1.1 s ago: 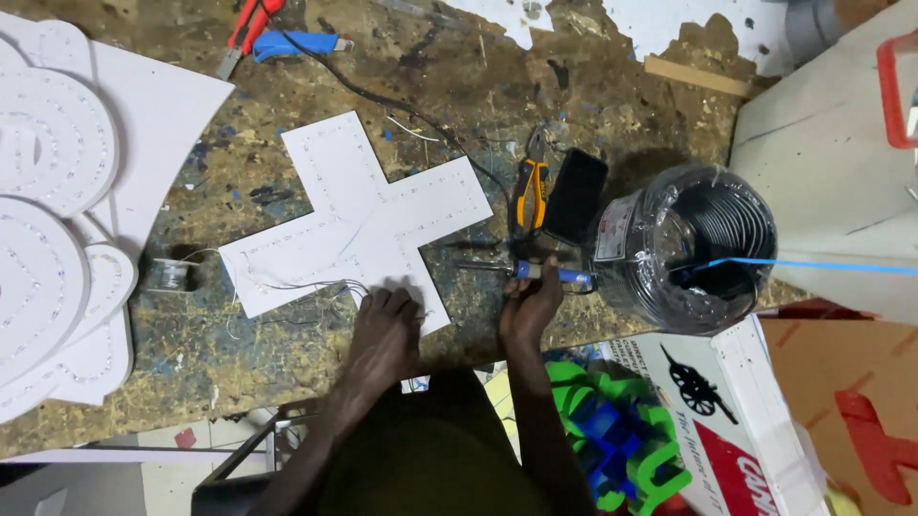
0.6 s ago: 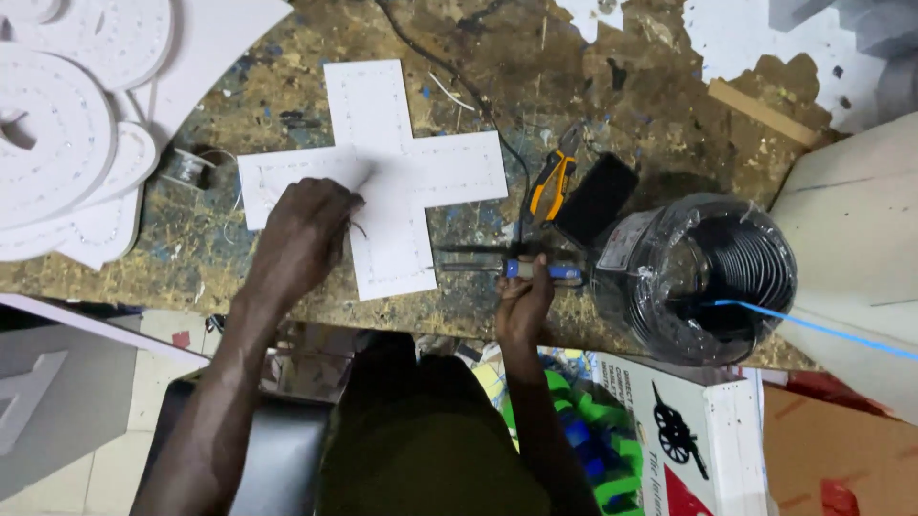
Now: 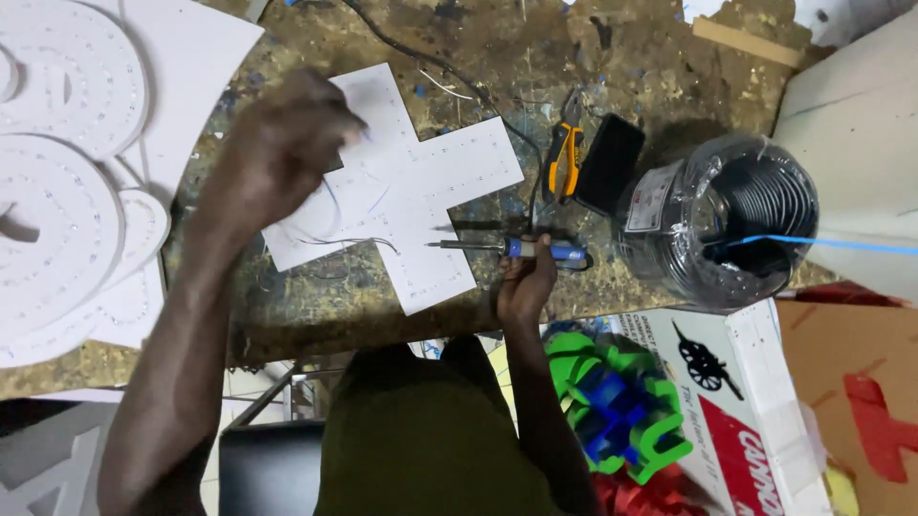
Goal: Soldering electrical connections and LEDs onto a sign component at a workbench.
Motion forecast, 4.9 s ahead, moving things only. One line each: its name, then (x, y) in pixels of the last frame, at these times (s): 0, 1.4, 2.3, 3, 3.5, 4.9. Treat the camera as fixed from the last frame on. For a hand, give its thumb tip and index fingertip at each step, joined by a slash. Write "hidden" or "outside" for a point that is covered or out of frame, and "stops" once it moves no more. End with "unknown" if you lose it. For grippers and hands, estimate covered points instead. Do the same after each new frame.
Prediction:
blue-handled soldering iron: (516, 248) (493, 266) (493, 265) (493, 264) (498, 267) (547, 213)
short thin blue wire: (366, 138) hidden (400, 287) (406, 277) stops
left hand: (319, 132)/(361, 140) (394, 240)/(393, 236) (398, 240)/(389, 241) (396, 243)/(380, 247) (394, 244)/(379, 249) (396, 250)/(397, 247)
right hand: (547, 239)/(527, 242) (519, 257)/(500, 259) (519, 256)/(499, 257) (517, 255)/(498, 258) (526, 256)/(509, 260) (580, 218)/(564, 232)

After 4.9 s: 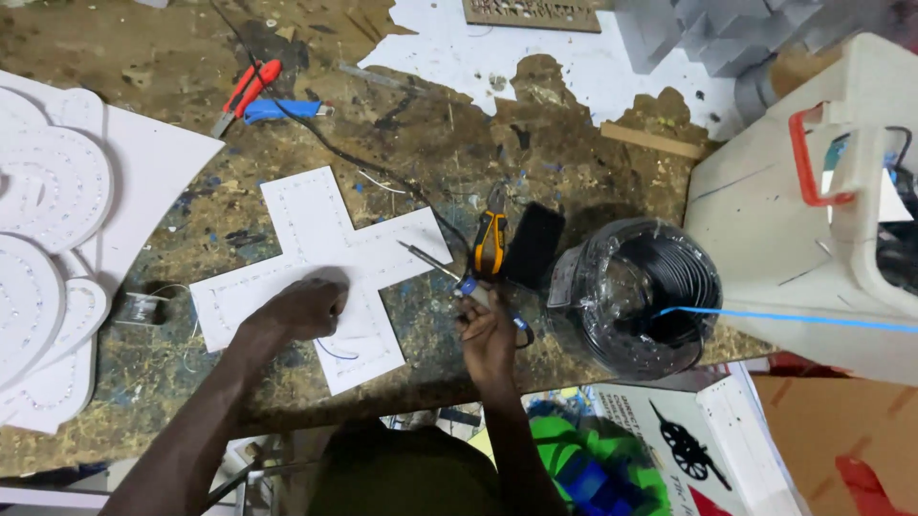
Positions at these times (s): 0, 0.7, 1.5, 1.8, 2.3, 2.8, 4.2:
white cross-shaped LED sign panel: (327, 278) (327, 278) (327, 278) (327, 278) (327, 279) (323, 273) (394, 211)
blue-handled soldering iron: (465, 285) (465, 255) (445, 145) (445, 145) (445, 145) (445, 145) hidden
short thin blue wire: (333, 353) (316, 325) (316, 325) (316, 325) (316, 325) (316, 325) (328, 283)
left hand: (328, 324)/(332, 321) (337, 251)/(341, 243) (342, 235)/(348, 245) (307, 244)/(323, 243) (248, 325)/(241, 291) (215, 317)/(188, 292) (341, 281)/(353, 259)
right hand: (496, 289)/(481, 302) (459, 281)/(454, 259) (422, 177)/(422, 155) (373, 249)/(367, 239) (366, 309)/(365, 292) (394, 293)/(396, 279) (406, 269)/(429, 239)

